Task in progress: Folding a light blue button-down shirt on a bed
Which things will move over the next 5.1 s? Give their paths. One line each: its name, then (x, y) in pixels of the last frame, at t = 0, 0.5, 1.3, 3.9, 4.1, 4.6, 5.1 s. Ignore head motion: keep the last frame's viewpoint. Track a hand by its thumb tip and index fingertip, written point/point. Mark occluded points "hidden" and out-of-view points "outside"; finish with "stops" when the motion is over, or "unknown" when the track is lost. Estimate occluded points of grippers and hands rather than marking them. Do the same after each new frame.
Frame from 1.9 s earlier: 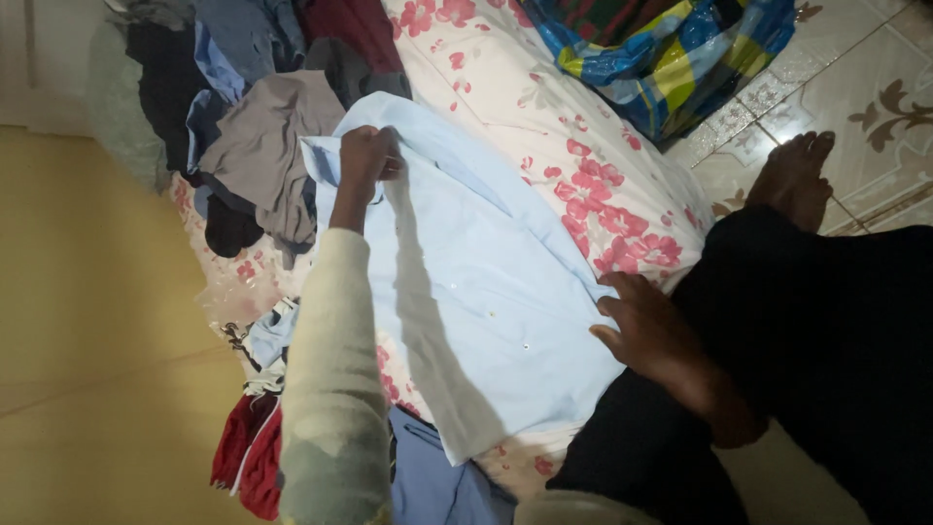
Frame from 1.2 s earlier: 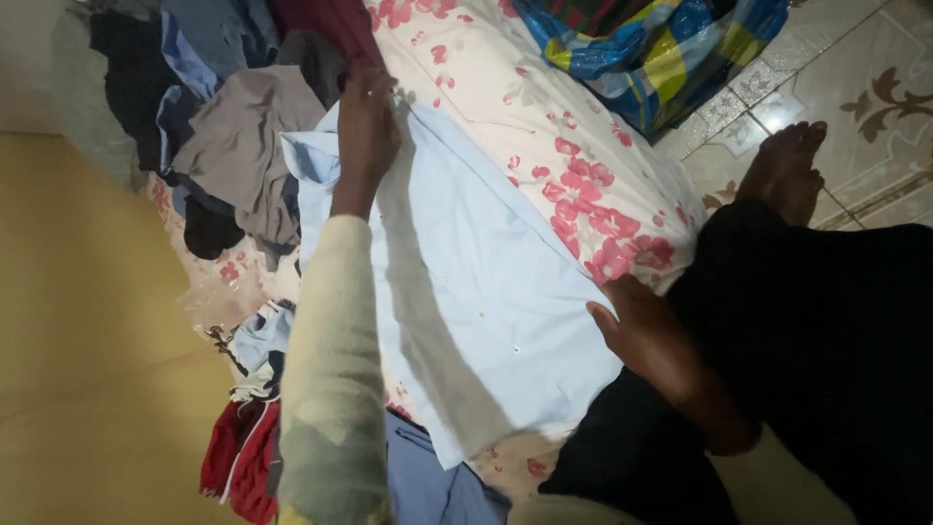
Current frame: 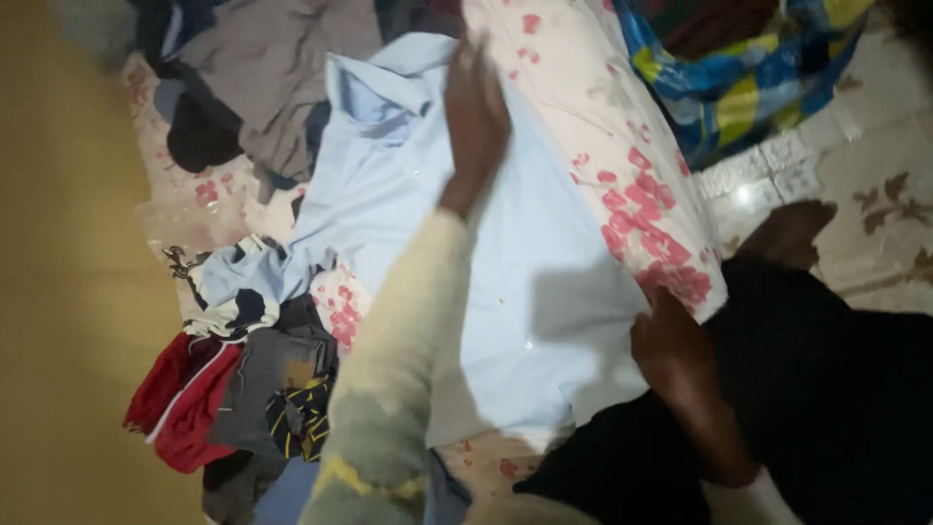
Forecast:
light blue button-down shirt: (496, 248) (478, 256) (480, 264) (496, 273) (487, 263) (484, 259) (465, 259)
left hand: (490, 79)/(482, 40) (509, 450)/(496, 412) (491, 441)/(494, 442) (357, 283)/(352, 279) (303, 277)/(310, 291) (325, 203)/(324, 205) (273, 165)/(271, 157)
right hand: (639, 319)/(649, 291) (660, 309)/(670, 303) (643, 326)/(660, 327) (655, 349)/(689, 321) (561, 378)/(568, 360) (445, 458)/(425, 426) (426, 440)/(462, 439)

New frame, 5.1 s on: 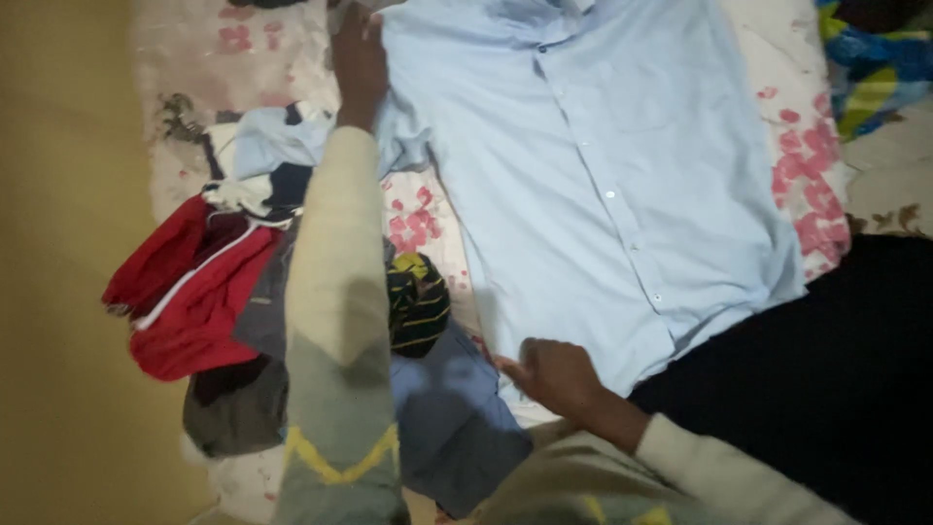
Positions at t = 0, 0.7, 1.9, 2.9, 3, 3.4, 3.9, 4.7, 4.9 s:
light blue button-down shirt: (598, 175) (612, 167) (659, 148) (643, 134) (654, 134) (659, 151) (669, 161) (655, 140) (654, 137)
left hand: (375, 13)/(367, 4) (404, 66)/(398, 80) outside (404, 91)/(375, 73) (394, 88)/(379, 85) (403, 82)/(403, 98) (630, 130)/(611, 104) (661, 259)/(671, 221) (673, 258)/(676, 223)
right hand: (500, 369)/(537, 373) (580, 366)/(564, 340) (754, 311)/(769, 275) (760, 272)/(776, 244) (761, 271)/(776, 245) (757, 267)/(772, 242) (758, 269)/(779, 243) (745, 282)/(761, 255) (747, 281)/(759, 255)

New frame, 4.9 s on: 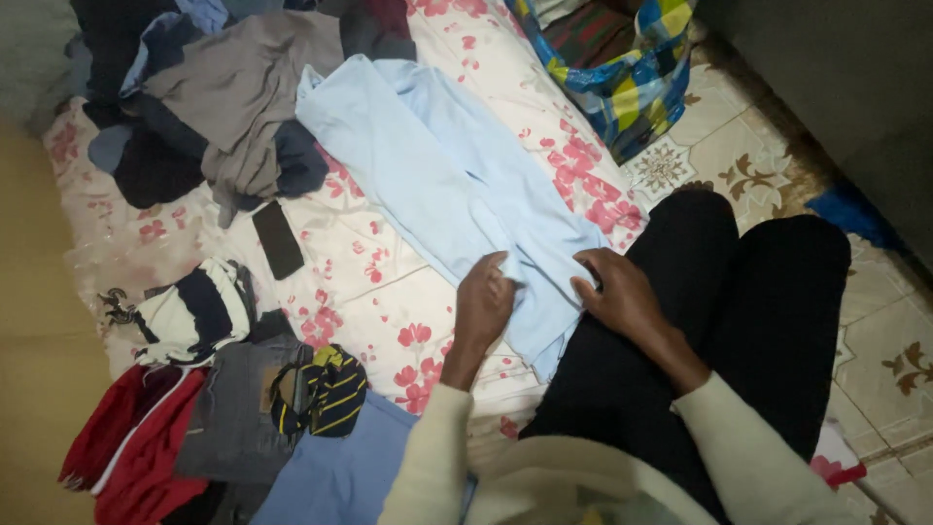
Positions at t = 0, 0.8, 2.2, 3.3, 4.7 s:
left hand: (510, 283)/(505, 255) (517, 305)/(496, 291) (510, 308)/(521, 309) (508, 295)/(493, 285) (524, 274)/(515, 271)
right hand: (572, 280)/(574, 257) (514, 295)/(514, 277) (526, 284)/(531, 279) (536, 266)/(530, 264) (523, 269)/(522, 262)

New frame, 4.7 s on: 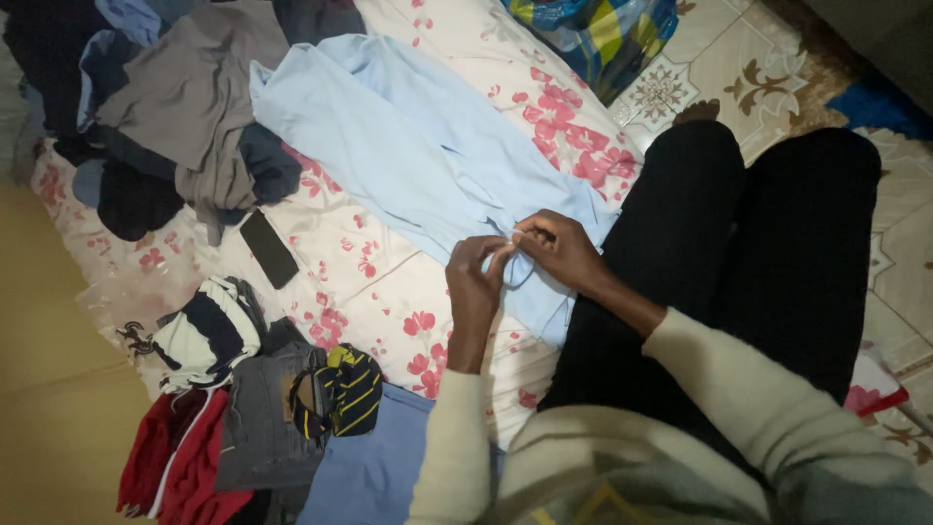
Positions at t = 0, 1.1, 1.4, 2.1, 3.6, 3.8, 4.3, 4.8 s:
light blue button-down shirt: (430, 168) (430, 170) (429, 169) (431, 174) (431, 160) (434, 159) (441, 181) (465, 193)
left hand: (516, 247)/(506, 246) (510, 245)/(506, 226) (514, 247)/(512, 237) (517, 254)/(511, 248) (532, 286)/(506, 253) (529, 286)/(518, 252) (541, 270)/(524, 251) (417, 129)/(410, 149)
right hand: (516, 240)/(515, 232) (522, 244)/(519, 237) (516, 255)/(515, 240) (522, 253)/(524, 245) (569, 238)/(567, 212) (561, 246)/(564, 218) (537, 243)/(550, 222) (526, 267)/(539, 227)

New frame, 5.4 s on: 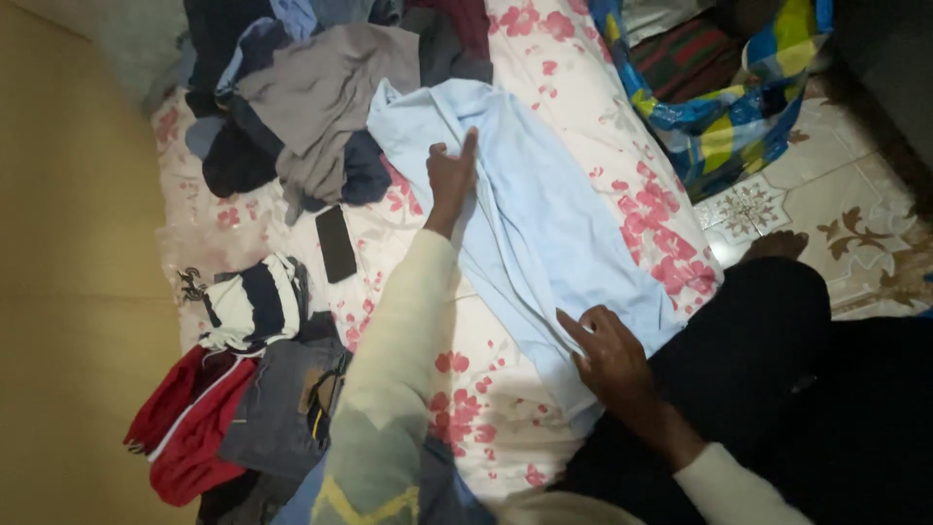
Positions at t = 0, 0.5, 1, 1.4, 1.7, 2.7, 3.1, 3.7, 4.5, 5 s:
light blue button-down shirt: (532, 233) (527, 231) (522, 236) (533, 233) (533, 230) (534, 216) (520, 212) (517, 203) (528, 230) (518, 245)
left hand: (479, 133)/(447, 147) (451, 148)/(436, 144) (432, 168)/(422, 154) (428, 102)/(390, 105) (426, 114)/(420, 96) (406, 96)/(403, 82) (393, 139)/(390, 137) (374, 118)/(372, 127) (426, 166)/(399, 150) (361, 196)/(386, 203)
right hand: (572, 344)/(556, 314) (588, 341)/(581, 297) (582, 366)/(553, 323) (584, 365)/(559, 323) (584, 365)/(562, 321) (581, 376)/(554, 346) (566, 409)/(554, 365) (588, 325)/(605, 298) (562, 406)/(538, 367) (539, 428)/(509, 390)

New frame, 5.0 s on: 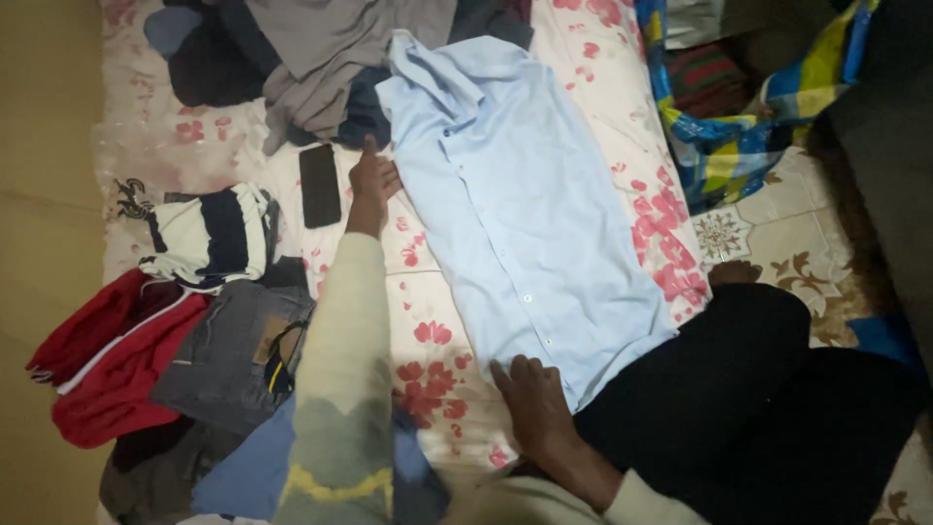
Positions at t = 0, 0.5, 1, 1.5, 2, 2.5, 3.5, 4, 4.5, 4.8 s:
light blue button-down shirt: (532, 219) (523, 209) (519, 211) (520, 208) (521, 226) (521, 226) (537, 256) (532, 244) (524, 249) (493, 255)
left hand: (369, 134)/(389, 149) (407, 113)/(409, 112) (367, 119)/(363, 139) (366, 107)/(359, 118) (430, 238)/(421, 210) (503, 314)/(497, 277) (493, 82)/(526, 53) (493, 54)/(517, 46) (481, 69)/(490, 61) (433, 68)/(441, 71)
right hand: (517, 404)/(493, 363) (523, 412)/(502, 378) (526, 409)/(503, 376) (527, 415)/(502, 374) (529, 423)/(505, 378) (499, 454)/(530, 439) (617, 311)/(647, 280) (607, 330)/(622, 298) (622, 325)/(628, 310) (570, 375)/(560, 334)

